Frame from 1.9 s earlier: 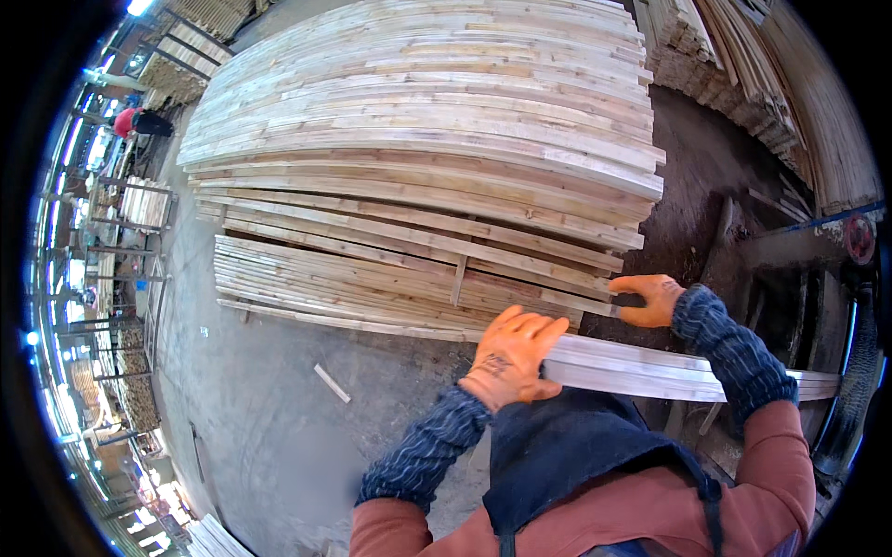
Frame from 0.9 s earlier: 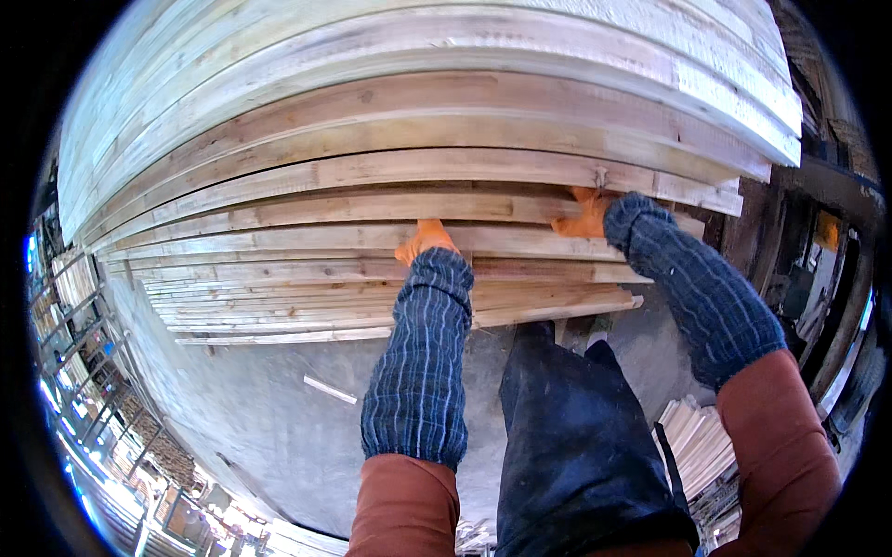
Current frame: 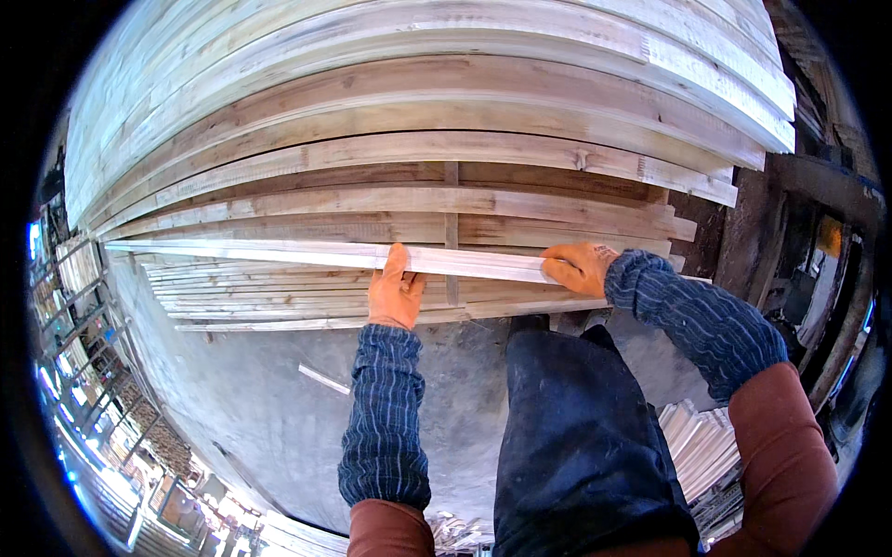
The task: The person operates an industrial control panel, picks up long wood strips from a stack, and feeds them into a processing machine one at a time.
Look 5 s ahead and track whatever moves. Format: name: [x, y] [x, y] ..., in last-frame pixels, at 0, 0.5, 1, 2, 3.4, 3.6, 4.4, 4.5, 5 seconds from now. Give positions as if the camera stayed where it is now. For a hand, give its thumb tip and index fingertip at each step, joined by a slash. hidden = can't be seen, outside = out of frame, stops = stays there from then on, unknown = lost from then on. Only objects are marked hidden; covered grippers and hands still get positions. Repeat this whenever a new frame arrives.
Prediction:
bundle of long pale wood strips: [355, 256] [352, 275] [349, 277] [276, 324] [751, 362] [752, 339] [745, 415] [754, 406] [775, 394]
left hand: [397, 251]/[396, 247] [398, 265]/[401, 264] [388, 263]/[370, 253] [559, 388]/[545, 348] [379, 521]/[265, 512] [414, 446]/[461, 388] [643, 482]/[703, 460] [653, 471]/[713, 430] [709, 438]/[777, 374]
right hand: [547, 269]/[544, 258] [523, 252]/[522, 232] [523, 240]/[529, 200] [343, 399]/[339, 285] [802, 398]/[830, 397] [813, 375]/[840, 350] [814, 375]/[839, 345] [816, 373]/[841, 344] [805, 377]/[828, 348]

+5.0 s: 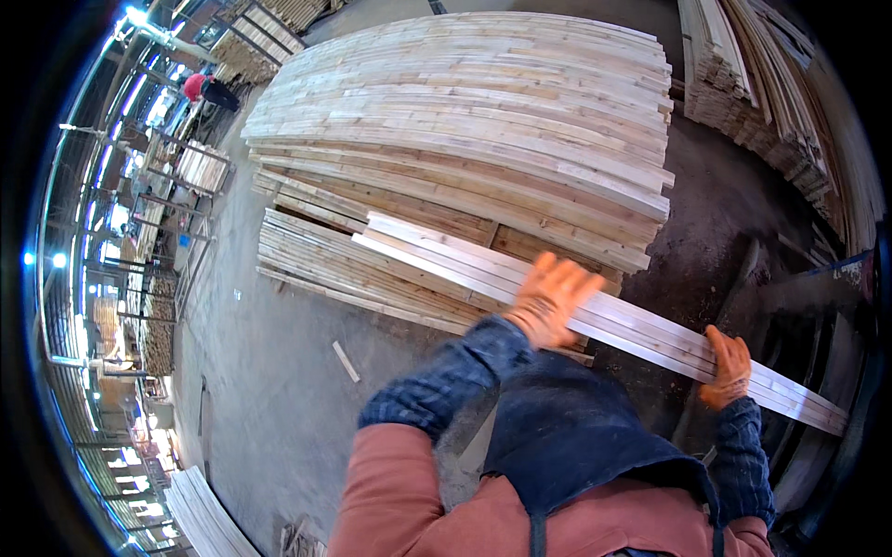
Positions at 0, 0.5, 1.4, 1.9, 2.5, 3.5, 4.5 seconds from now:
bundle of long pale wood strips: [634, 330] [650, 348] [758, 359] hidden hidden hidden hidden
bundle of long pale wood strips: hidden hidden [414, 314] [414, 314] [434, 333] [407, 308] [569, 365]
left hand: [573, 342]/[600, 276] [559, 338]/[583, 284] [490, 273]/[483, 272] [448, 327]/[446, 335] [457, 331]/[475, 332] [561, 381]/[557, 357] [456, 348]/[467, 315]
right hand: [711, 381]/[712, 330] [660, 373]/[651, 318] [707, 382]/[752, 382] [595, 384]/[603, 385] [594, 373]/[594, 374] [445, 343]/[442, 307] [687, 414]/[664, 364]

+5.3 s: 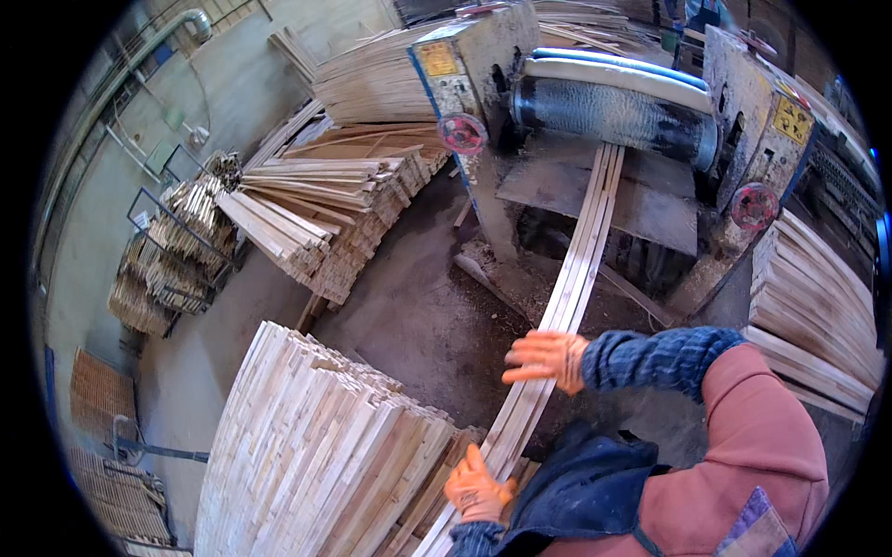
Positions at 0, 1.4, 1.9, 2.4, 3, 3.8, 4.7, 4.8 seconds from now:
bundle of long pale wood strips: [519, 411] [510, 465] [496, 474] [500, 424] [602, 285] hidden hidden hidden
left hand: [511, 483]/[469, 447] [483, 545]/[439, 525] [496, 517]/[453, 496] outside/[455, 556] outside outside outside outside
right hand: [558, 376]/[506, 376] [575, 386]/[521, 390] [515, 465]/[476, 460] [508, 477]/[456, 475] [579, 437]/[589, 410] [565, 461]/[570, 456] [492, 510]/[506, 497] [470, 535]/[480, 521]

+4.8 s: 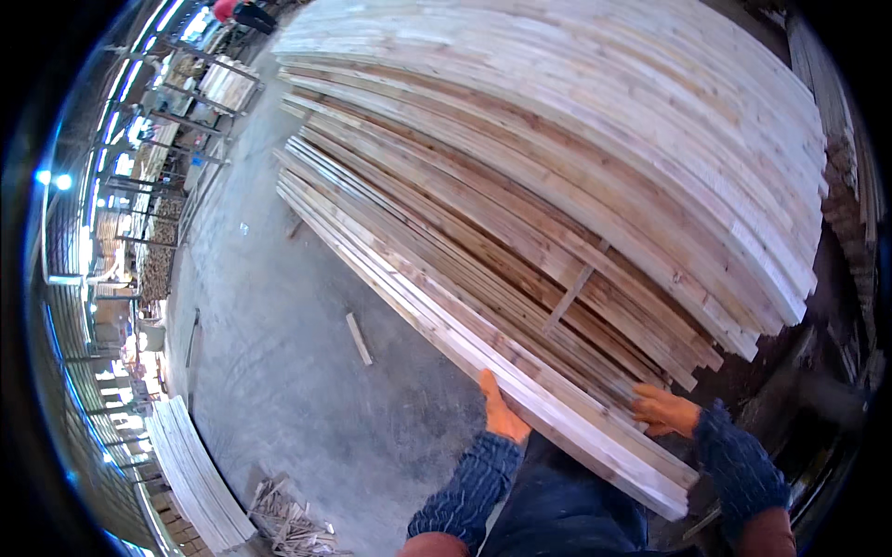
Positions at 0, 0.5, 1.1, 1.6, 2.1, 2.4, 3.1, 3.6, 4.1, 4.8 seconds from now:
bundle of long pale wood strips: [457, 337] [509, 338] [600, 369] [675, 468] [736, 506] [767, 512] [775, 482] [774, 493] [754, 490] [778, 496]
left hand: [485, 373]/[518, 359] [646, 436]/[671, 423] [529, 375]/[523, 313] [535, 372]/[556, 349] [616, 446]/[653, 406] [715, 507]/[770, 466] [656, 395]/[716, 345] [724, 479]/[767, 438] [649, 438]/[707, 388] [707, 456]/[758, 413]
right hand: [638, 407]/[633, 393] [537, 405]/[546, 315] [748, 482]/[749, 429] [761, 536]/[773, 496] [757, 536]/[786, 503] [766, 528]/[803, 503] [774, 517]/[806, 487] [747, 495]/[782, 457] [766, 524]/[796, 487] [755, 498]/[784, 458]

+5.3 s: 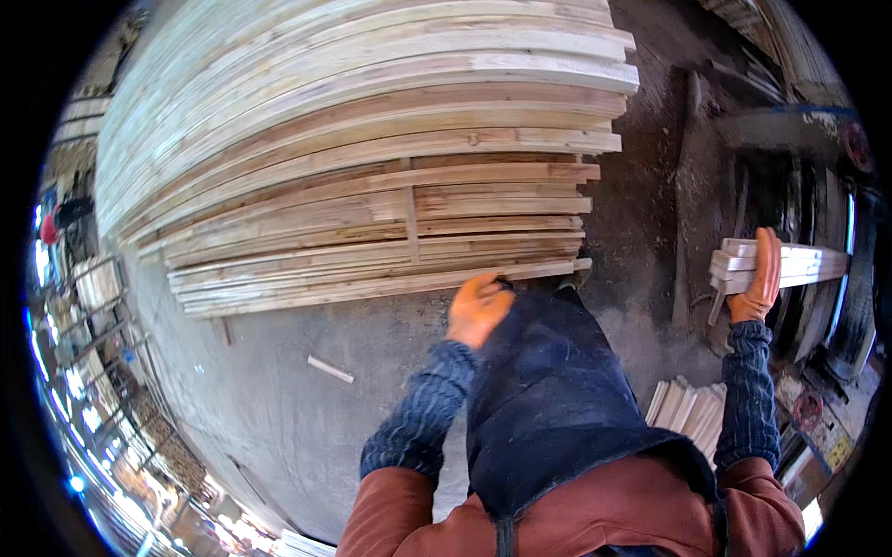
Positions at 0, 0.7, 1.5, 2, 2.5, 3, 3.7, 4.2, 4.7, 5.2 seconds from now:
bundle of long pale wood strips: [355, 285] [447, 258] [403, 290] [399, 296] [329, 334] [332, 352] [317, 370] [325, 376] [436, 372] [687, 322]
left hand: [505, 297]/[491, 277] [446, 290]/[448, 300] [443, 284]/[448, 285] [430, 299]/[436, 294] [374, 345]/[392, 308] [367, 358]/[391, 310] [538, 305]/[533, 262] [493, 357]/[490, 312] [396, 318]/[389, 276] [407, 330]/[408, 297]
right hand: [744, 265]/[763, 233] [579, 264]/[591, 257] [598, 278]/[598, 281] [603, 281]/[603, 275] [651, 282]/[645, 293] [411, 311]/[413, 288] [336, 362]/[316, 297] [452, 323]/[401, 271] [741, 338]/[704, 307] [738, 330]/[721, 304]

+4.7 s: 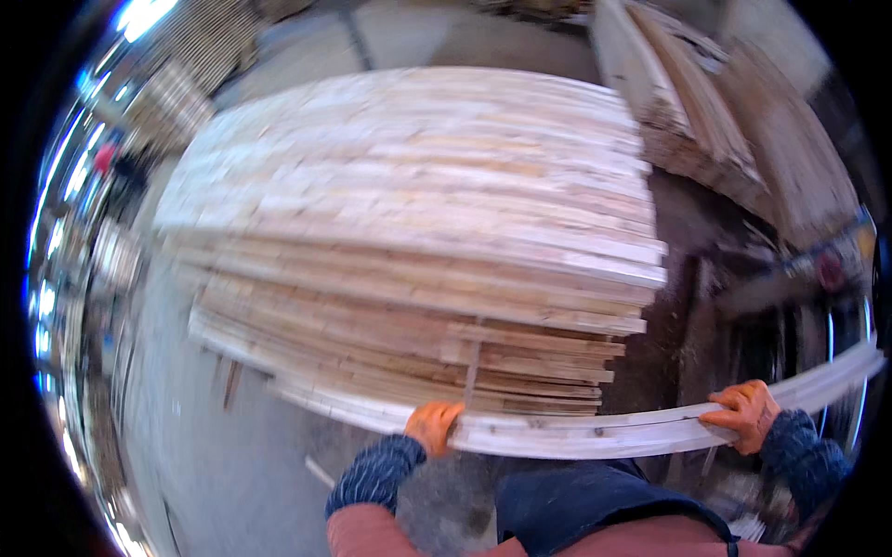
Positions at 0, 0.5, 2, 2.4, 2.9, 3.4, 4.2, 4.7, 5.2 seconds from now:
bundle of long pale wood strips: [564, 437] [684, 441] [743, 394] [711, 412] [719, 410] [742, 418] [774, 391] hidden hidden
bundle of long pale wood strips: hidden hidden hidden hidden hidden [386, 381] [386, 381] [417, 395] [437, 414]
left hand: [451, 443]/[457, 407] [463, 453]/[473, 426] [599, 402]/[621, 360] [673, 430]/[692, 379] [579, 425]/[599, 377] [656, 414]/[661, 378] [506, 455]/[492, 450] [506, 401]/[502, 403] [495, 403]/[503, 407]
right hand: [728, 436]/[701, 418] [728, 447]/[713, 427] [768, 400]/[780, 369] [718, 416]/[713, 387] [740, 413]/[743, 376] [677, 431]/[678, 385] [618, 426]/[631, 402] [538, 405]/[545, 384] [546, 428]/[544, 407]

